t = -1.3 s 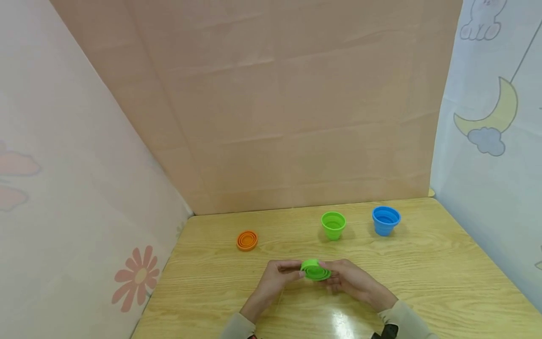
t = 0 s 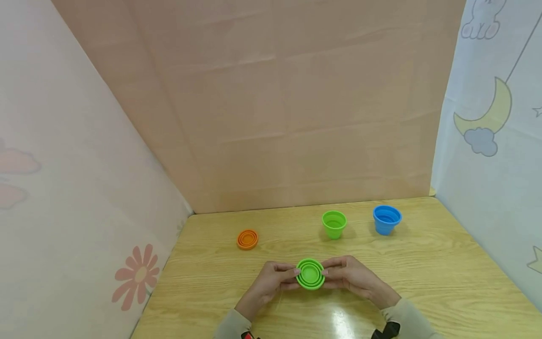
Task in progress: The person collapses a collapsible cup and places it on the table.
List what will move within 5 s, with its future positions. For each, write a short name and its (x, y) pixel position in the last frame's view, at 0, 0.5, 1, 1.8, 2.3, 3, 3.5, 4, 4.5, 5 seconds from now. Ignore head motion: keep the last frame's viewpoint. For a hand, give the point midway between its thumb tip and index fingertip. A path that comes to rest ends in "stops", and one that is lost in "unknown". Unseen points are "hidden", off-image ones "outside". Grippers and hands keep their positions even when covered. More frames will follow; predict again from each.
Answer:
green collapsible cup: (310, 274) (302, 265) (290, 243) (289, 235) stops
left hand: (305, 275) (297, 266) (286, 245) (285, 236) (284, 239) (302, 236) (322, 232) (328, 224) (336, 225) (333, 225)
right hand: (325, 275) (316, 266) (303, 244) (302, 234) (303, 236) (323, 228) (351, 226) (349, 227) (346, 225) (344, 225)

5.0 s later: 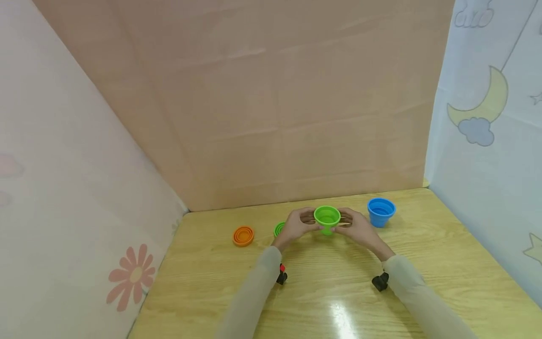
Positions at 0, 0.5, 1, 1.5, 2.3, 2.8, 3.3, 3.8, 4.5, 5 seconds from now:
green collapsible cup: (327, 219) (320, 230) (313, 247) (309, 249) (310, 260) (312, 258) (310, 261) stops
left hand: (327, 220) (319, 233) (311, 249) (309, 252) (308, 255) (305, 253) (305, 253) (303, 257) stops
right hand: (338, 221) (330, 235) (323, 251) (319, 253) (320, 251) (322, 252) (319, 258) stops

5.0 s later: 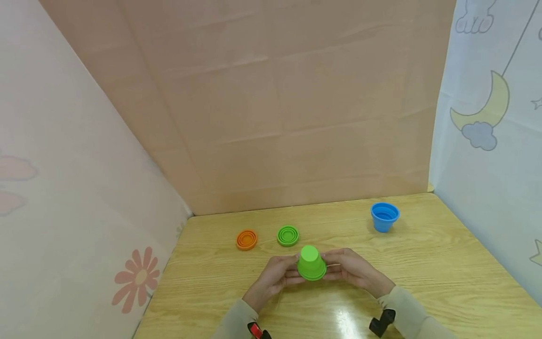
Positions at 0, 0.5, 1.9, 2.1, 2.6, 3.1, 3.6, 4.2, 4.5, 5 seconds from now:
right hand: (323, 262) (322, 264) (322, 267) (320, 267) (317, 269) (318, 268) (315, 272) (319, 270) (318, 268) (318, 263)

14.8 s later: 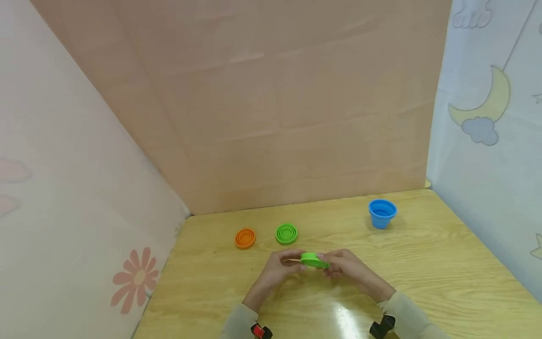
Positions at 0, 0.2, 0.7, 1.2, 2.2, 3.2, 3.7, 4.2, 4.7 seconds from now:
green collapsible cup: (314, 260) (314, 262) (314, 263) (313, 261) (320, 243) (329, 229) stops
left hand: (311, 263) (310, 263) (311, 262) (312, 262) (317, 244) (326, 229) (328, 231) (325, 224) (333, 212)
right hand: (323, 264) (323, 265) (330, 258) (328, 263) (334, 244) (346, 229) (347, 230) (349, 232) (365, 227)

